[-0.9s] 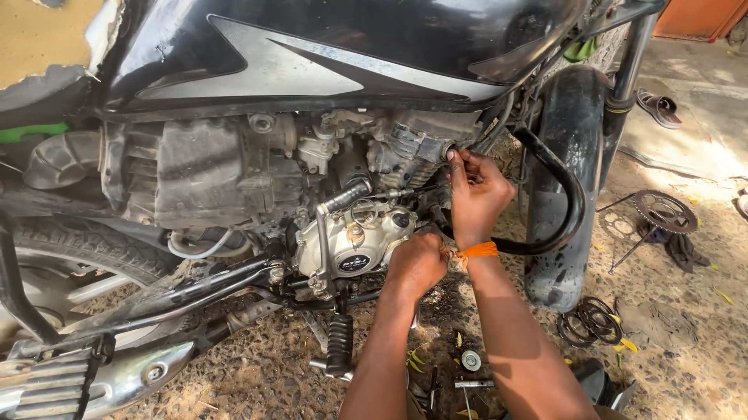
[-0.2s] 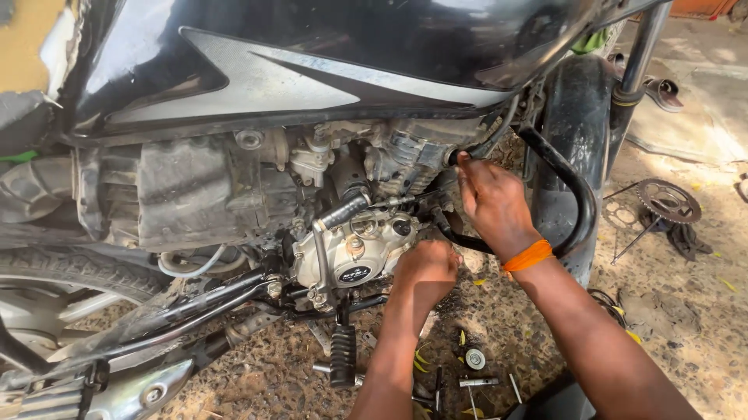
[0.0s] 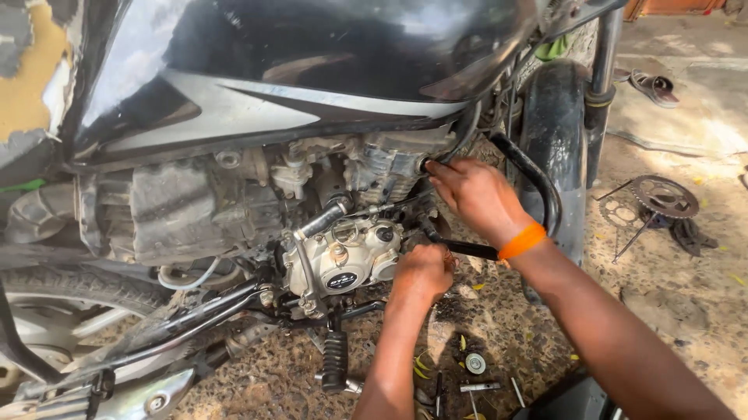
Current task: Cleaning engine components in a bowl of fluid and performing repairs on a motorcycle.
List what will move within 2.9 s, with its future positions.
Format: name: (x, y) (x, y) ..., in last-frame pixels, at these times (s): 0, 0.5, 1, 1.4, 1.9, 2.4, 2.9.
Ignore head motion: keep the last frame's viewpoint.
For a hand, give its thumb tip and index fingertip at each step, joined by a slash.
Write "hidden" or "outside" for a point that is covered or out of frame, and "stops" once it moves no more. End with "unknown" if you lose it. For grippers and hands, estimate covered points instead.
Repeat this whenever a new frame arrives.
metal pliers: hidden hidden hidden hidden outside outside (346, 387)
left hand: (448, 266)/(444, 264) (451, 269)/(443, 270) (434, 257)/(435, 249) (441, 263)/(439, 257) (531, 330)/(527, 326) (457, 364)/(441, 355) outside
right hand: (435, 184)/(432, 165) (446, 182)/(445, 166) (446, 252)/(454, 234) (488, 358)/(469, 339) (435, 409)/(433, 397) (423, 399)/(421, 390) outside/(388, 416)

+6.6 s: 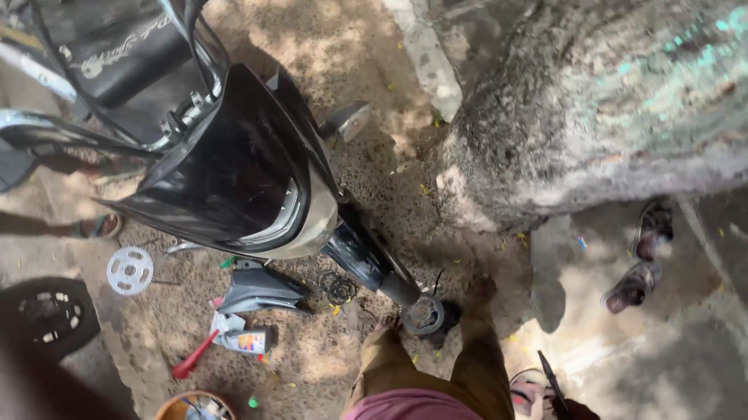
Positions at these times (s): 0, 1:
metal pliers: (552, 380) (399, 118)
right hand: (555, 380)/(562, 383) (406, 124)/(418, 126)

